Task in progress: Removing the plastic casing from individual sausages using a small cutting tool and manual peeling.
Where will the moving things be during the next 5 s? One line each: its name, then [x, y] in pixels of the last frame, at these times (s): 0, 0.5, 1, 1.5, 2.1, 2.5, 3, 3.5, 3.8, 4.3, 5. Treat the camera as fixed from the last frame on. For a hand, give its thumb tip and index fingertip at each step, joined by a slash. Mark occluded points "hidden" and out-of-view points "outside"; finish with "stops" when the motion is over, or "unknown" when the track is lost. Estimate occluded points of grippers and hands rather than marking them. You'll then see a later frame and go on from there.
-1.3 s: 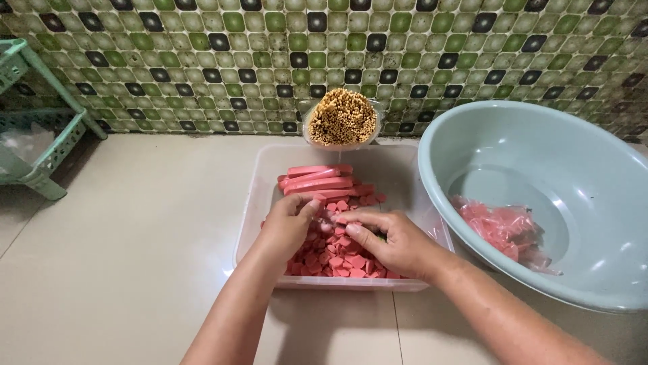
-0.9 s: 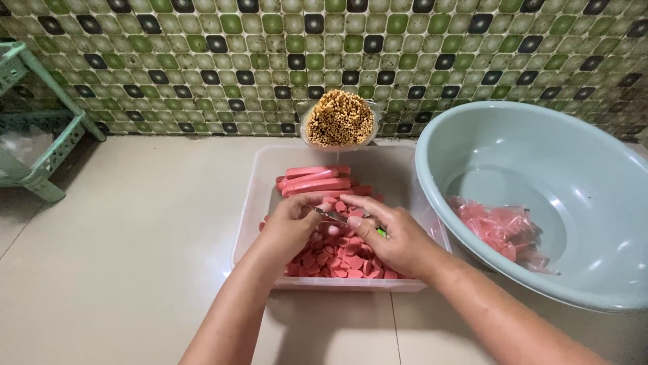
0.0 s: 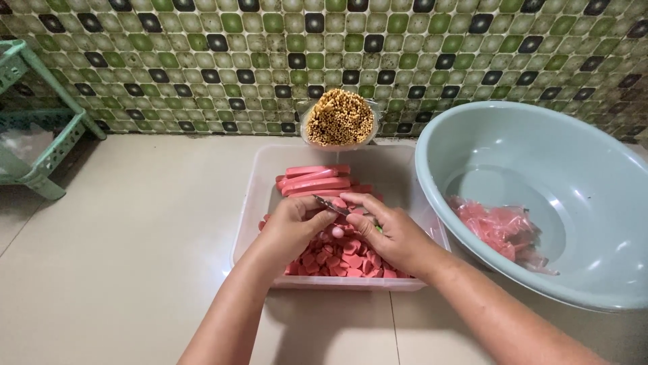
short pink sausage piece: [335, 205] [340, 203] [339, 202] [314, 206] [337, 209] stops
left hand: [340, 216]/[346, 210] [342, 213]/[347, 207] [344, 209]/[352, 205] [321, 211]/[319, 202] [333, 213]/[339, 208] [333, 213]/[339, 211] [338, 213]/[343, 212] stops
right hand: [352, 214]/[337, 194] [354, 213]/[343, 194] [353, 210]/[334, 190] [346, 223]/[331, 228] [348, 218]/[332, 196] stops

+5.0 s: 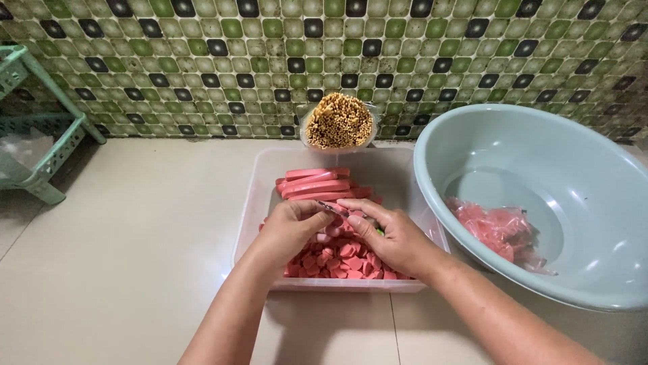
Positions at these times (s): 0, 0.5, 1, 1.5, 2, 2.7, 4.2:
short pink sausage piece: [337, 210] [338, 209] [338, 208] [343, 207] [322, 210] [339, 212] [335, 206]
left hand: [338, 214]/[342, 213] [338, 214]/[342, 213] [342, 216]/[345, 211] [342, 215]/[347, 209] [329, 209]/[327, 207] [339, 210]/[350, 215] [335, 214]/[342, 204]

